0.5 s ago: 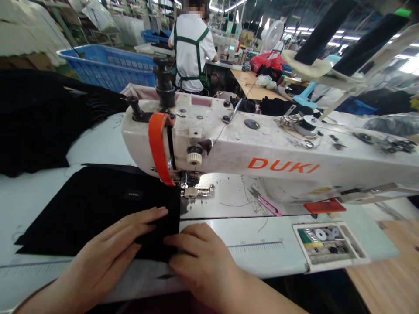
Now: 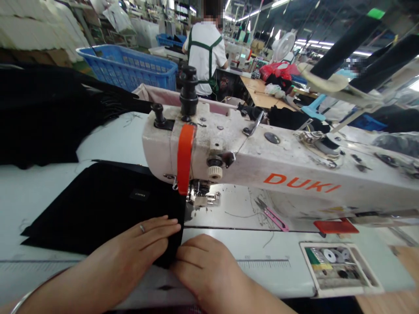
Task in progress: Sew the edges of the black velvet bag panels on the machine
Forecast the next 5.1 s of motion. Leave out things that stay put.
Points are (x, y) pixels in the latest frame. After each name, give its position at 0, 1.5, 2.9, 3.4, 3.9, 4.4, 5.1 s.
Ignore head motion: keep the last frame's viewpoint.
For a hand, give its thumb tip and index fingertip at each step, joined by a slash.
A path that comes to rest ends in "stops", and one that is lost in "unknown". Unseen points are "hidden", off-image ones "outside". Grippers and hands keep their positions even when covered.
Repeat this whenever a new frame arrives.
black velvet bag panel with label: (108, 209) (120, 194) (125, 157) (120, 246) (128, 267) (114, 225) (111, 262)
left hand: (147, 254)/(176, 242) (159, 241)/(179, 242) unknown
right hand: (172, 270)/(172, 277) (180, 254)/(173, 244) (196, 210)/(191, 210) (203, 205)/(197, 207) (171, 243)/(171, 228) (175, 252)/(176, 248) outside

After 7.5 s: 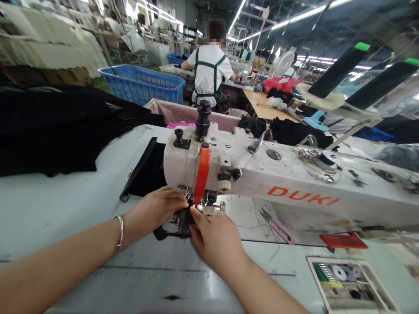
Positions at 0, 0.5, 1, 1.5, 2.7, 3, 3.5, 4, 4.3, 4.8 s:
black velvet bag panel with label: (152, 174) (151, 168) (114, 210) (113, 244) (120, 238) (121, 230) (122, 225) (121, 234) (123, 235) (129, 226)
left hand: (178, 203)/(189, 208) (179, 194)/(188, 196) (163, 221)/(176, 220) (164, 231)/(185, 226) (157, 231)/(186, 229) (157, 233)/(182, 231) (175, 230)/(184, 233) (174, 278)/(188, 248) (166, 280)/(182, 263) (171, 265)/(185, 250)
right hand: (194, 225)/(191, 212) (195, 223)/(191, 214) (212, 217)/(207, 218) (204, 220)/(197, 220) (194, 272)/(186, 273) (184, 276)/(178, 269) (193, 267)/(183, 266) (209, 230)/(198, 214) (203, 260)/(192, 267) (194, 253)/(180, 244)

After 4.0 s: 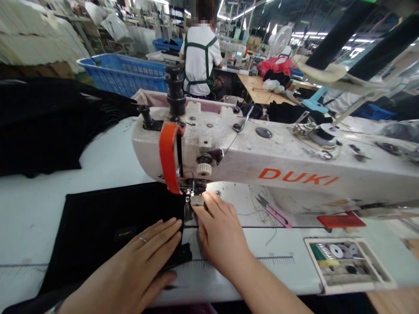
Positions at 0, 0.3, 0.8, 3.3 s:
black velvet bag panel with label: (111, 231) (113, 232) (119, 222) (129, 174)
left hand: (171, 269)/(184, 239) (164, 271)/(179, 254) (167, 257)/(181, 242) (177, 193)/(182, 197)
right hand: (205, 221)/(193, 205) (198, 250)/(188, 257) (190, 244)/(175, 236) (195, 208)/(188, 208)

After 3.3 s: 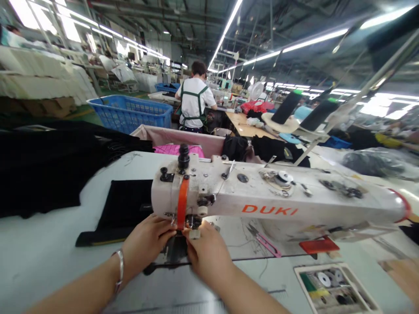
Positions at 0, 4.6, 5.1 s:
right hand: (189, 242)/(182, 242) (180, 245)/(181, 247) unknown

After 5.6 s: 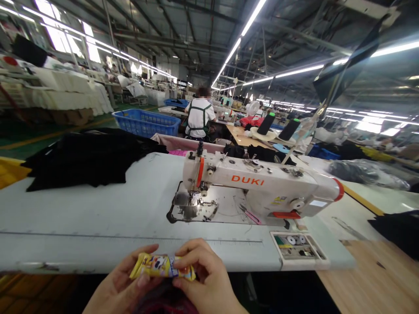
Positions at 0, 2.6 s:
yellow snack packet: (162, 266) (145, 274)
right hand: (171, 288)/(175, 271) (215, 221)/(213, 209)

